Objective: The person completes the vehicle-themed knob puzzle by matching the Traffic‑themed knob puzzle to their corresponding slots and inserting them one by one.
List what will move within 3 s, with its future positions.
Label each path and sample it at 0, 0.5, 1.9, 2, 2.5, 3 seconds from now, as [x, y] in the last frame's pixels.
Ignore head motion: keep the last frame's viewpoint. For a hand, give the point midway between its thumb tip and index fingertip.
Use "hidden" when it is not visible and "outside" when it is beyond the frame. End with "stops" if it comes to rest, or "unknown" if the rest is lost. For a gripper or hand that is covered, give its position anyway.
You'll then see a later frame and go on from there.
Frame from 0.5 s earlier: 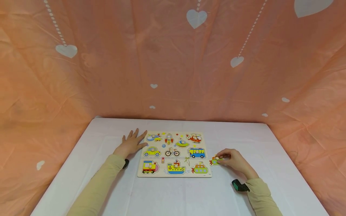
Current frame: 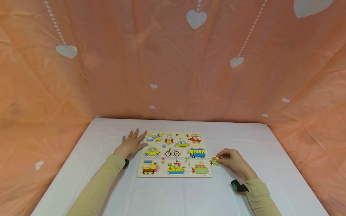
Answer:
green and yellow submarine puzzle piece: [217, 161] [215, 161] [200, 169] stops
right hand: [215, 160] [214, 159] [197, 168] stops

